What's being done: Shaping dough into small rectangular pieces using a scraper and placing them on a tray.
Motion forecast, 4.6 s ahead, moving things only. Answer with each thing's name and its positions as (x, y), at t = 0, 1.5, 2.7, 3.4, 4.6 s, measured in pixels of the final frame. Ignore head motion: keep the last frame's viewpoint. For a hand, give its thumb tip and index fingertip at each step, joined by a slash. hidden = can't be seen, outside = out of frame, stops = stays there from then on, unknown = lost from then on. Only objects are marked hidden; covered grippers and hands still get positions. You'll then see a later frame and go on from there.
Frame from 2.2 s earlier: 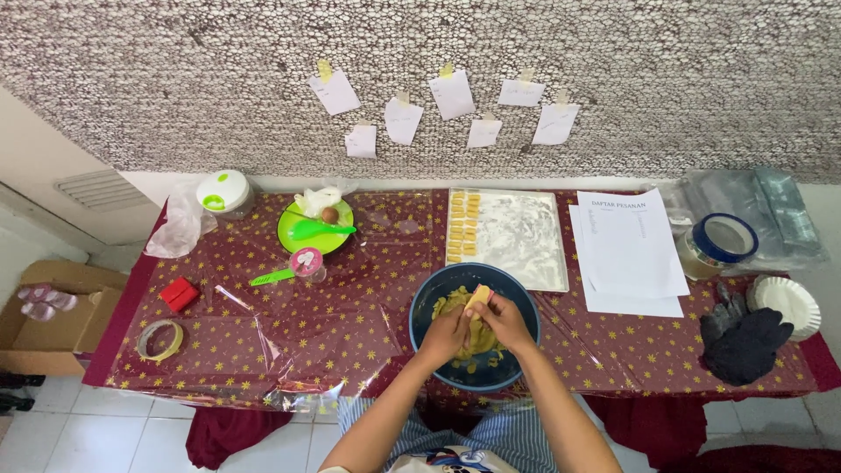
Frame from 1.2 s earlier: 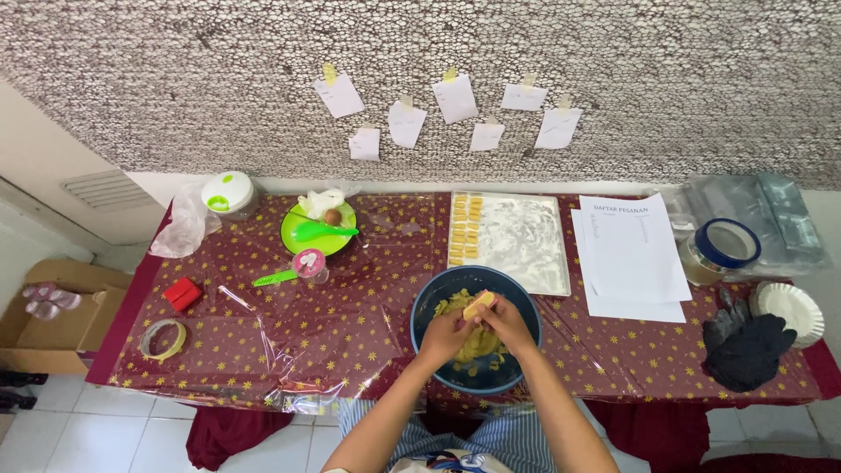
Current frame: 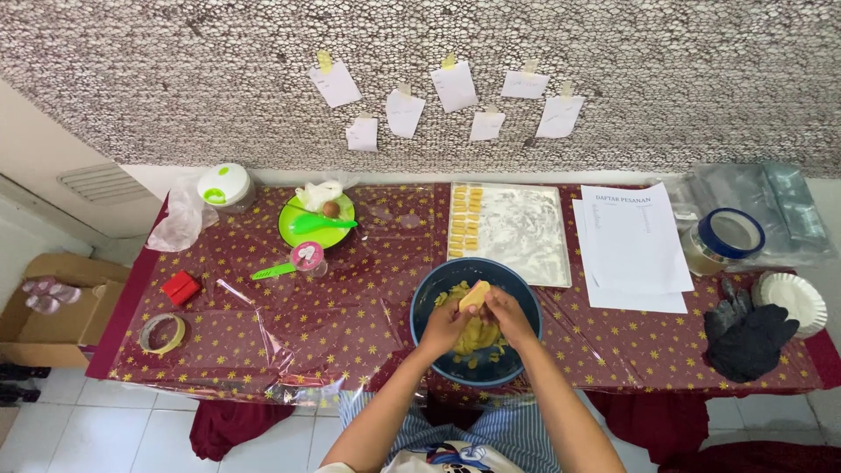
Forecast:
pink scraper mold filled with yellow dough: (474, 297) (474, 305) (471, 323) (472, 323) (476, 299)
left hand: (474, 302)/(470, 318) (470, 301)/(465, 334) (460, 294)/(462, 329) (462, 294)/(462, 326) (475, 305)/(470, 331)
right hand: (485, 288)/(475, 299) (473, 292)/(468, 296) (476, 294)/(470, 326) (480, 290)/(469, 322) (500, 282)/(473, 298)

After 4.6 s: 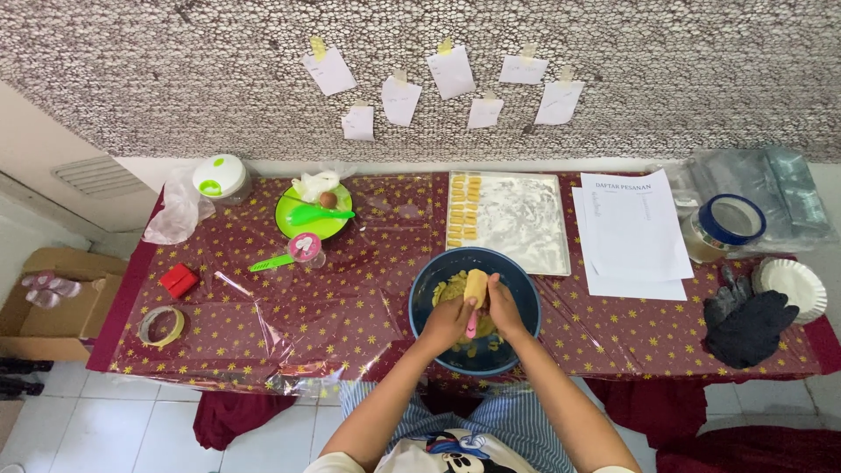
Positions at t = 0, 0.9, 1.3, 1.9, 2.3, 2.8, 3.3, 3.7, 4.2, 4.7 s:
left hand: (474, 295)/(469, 321) (471, 305)/(474, 293) (474, 309)/(478, 302) (471, 299)/(477, 303) (472, 291)/(473, 310) (469, 292)/(476, 303) (472, 289)/(476, 310) (473, 295)/(478, 302) stops
right hand: (498, 272)/(471, 289) (460, 294)/(461, 281) (469, 286)/(466, 285) (477, 273)/(473, 291) (471, 281)/(477, 298) (492, 264)/(481, 287) (462, 284)/(461, 289) (467, 279)/(471, 292) stops

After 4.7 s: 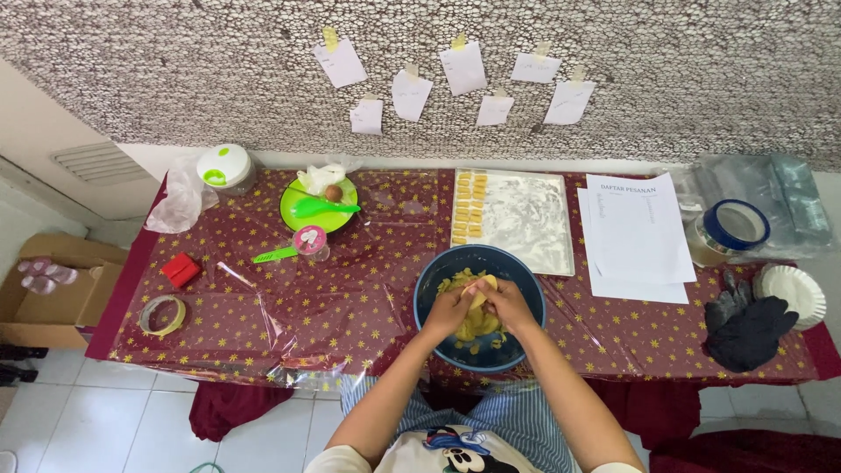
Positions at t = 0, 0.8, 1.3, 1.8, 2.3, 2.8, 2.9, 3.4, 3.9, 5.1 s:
pink scraper mold filled with yellow dough: (484, 289) (479, 289) (477, 291) (477, 287) (479, 289) (473, 283) (470, 282) (469, 281) (466, 279) (461, 289)
left hand: (475, 280)/(479, 300) (475, 287)/(477, 291) (476, 282)/(475, 304) (473, 282)/(472, 304) (474, 288)/(478, 300) (465, 279)/(471, 282) (460, 278)/(471, 284) (457, 272)/(464, 293) (448, 270)/(466, 281) (450, 271)/(458, 269)
right hand: (475, 277)/(479, 296) (480, 273)/(484, 293) (483, 267)/(485, 292) (491, 260)/(482, 287) (484, 267)/(483, 289) (481, 285)/(484, 269) (480, 282)/(485, 276) (499, 264)/(483, 274) (490, 269)/(481, 285) (460, 289)/(461, 292)

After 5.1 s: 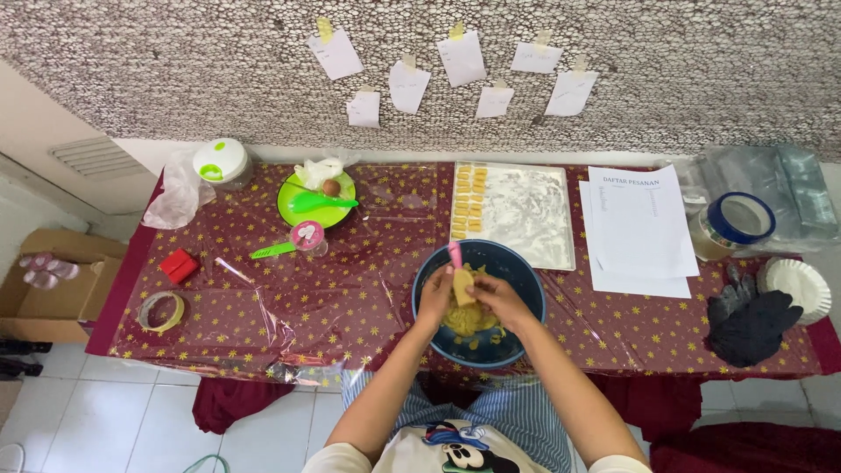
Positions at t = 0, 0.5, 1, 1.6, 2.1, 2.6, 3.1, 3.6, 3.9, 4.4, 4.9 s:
pink scraper mold filled with yellow dough: (463, 285) (476, 277) (485, 281) (484, 281) (472, 299) (467, 294) (474, 261) (475, 264) (470, 261) stops
left hand: (451, 266)/(459, 265) (472, 284)/(471, 283) (474, 291)/(479, 289) (472, 289)/(474, 285) (452, 262)/(458, 263) (467, 261)/(464, 260) (453, 224)/(456, 236) (453, 225)/(455, 242) (450, 225)/(448, 241) stops
right hand: (461, 285)/(462, 288) (478, 272)/(475, 272) (466, 281)/(476, 283) (471, 279)/(479, 283) (461, 297)/(466, 298) (454, 291)/(457, 287) (479, 234)/(468, 252) (478, 242)/(468, 252) (471, 260)/(469, 265) (465, 262)/(467, 260) (467, 256)/(463, 262)

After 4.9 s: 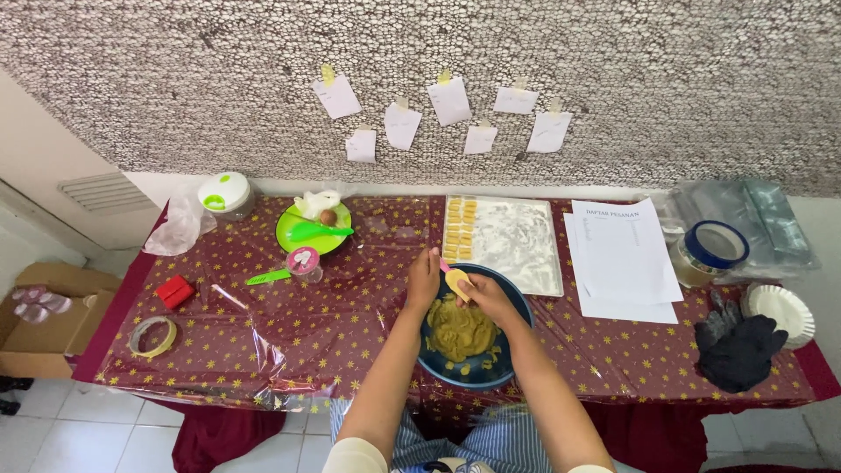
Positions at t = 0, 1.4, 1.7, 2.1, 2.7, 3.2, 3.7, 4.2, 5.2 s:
pink scraper mold filled with yellow dough: (457, 282) (459, 298) (457, 300) (454, 300) (454, 296) (457, 295) (459, 287) (460, 265) (482, 260)
right hand: (455, 278)/(451, 285) (462, 277)/(460, 300) (463, 275)/(461, 301) (463, 282)/(461, 301) (463, 279)/(469, 305) (460, 279)/(461, 299) (461, 293)/(458, 294) (459, 298)/(457, 308) (466, 280)/(468, 275)

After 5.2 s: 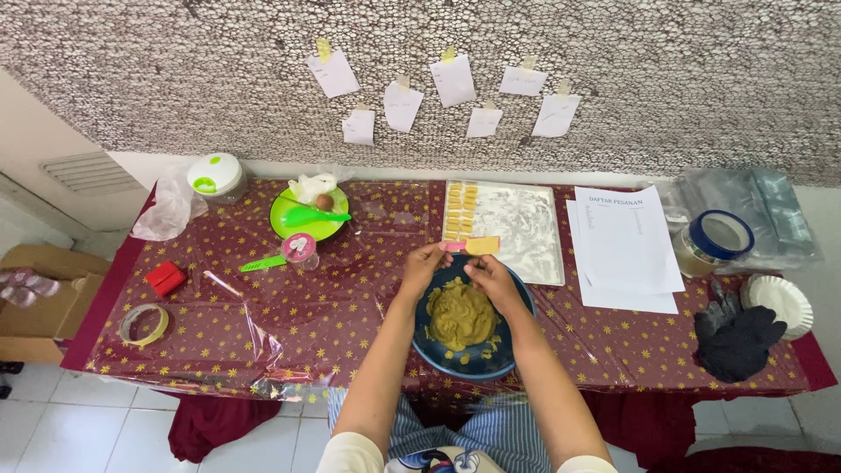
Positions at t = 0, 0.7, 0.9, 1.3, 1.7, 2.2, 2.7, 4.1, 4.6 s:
left hand: (444, 242)/(450, 247) (468, 270)/(473, 276) (470, 271)/(467, 285) (467, 269)/(468, 284) (468, 273)/(468, 287) stops
right hand: (465, 265)/(466, 260) (481, 246)/(472, 261) (474, 251)/(470, 262) (470, 254)/(468, 263) (465, 258)/(466, 264) (476, 245)/(472, 267) (467, 252)/(467, 265) (465, 258)/(464, 263) (472, 246)/(469, 267)

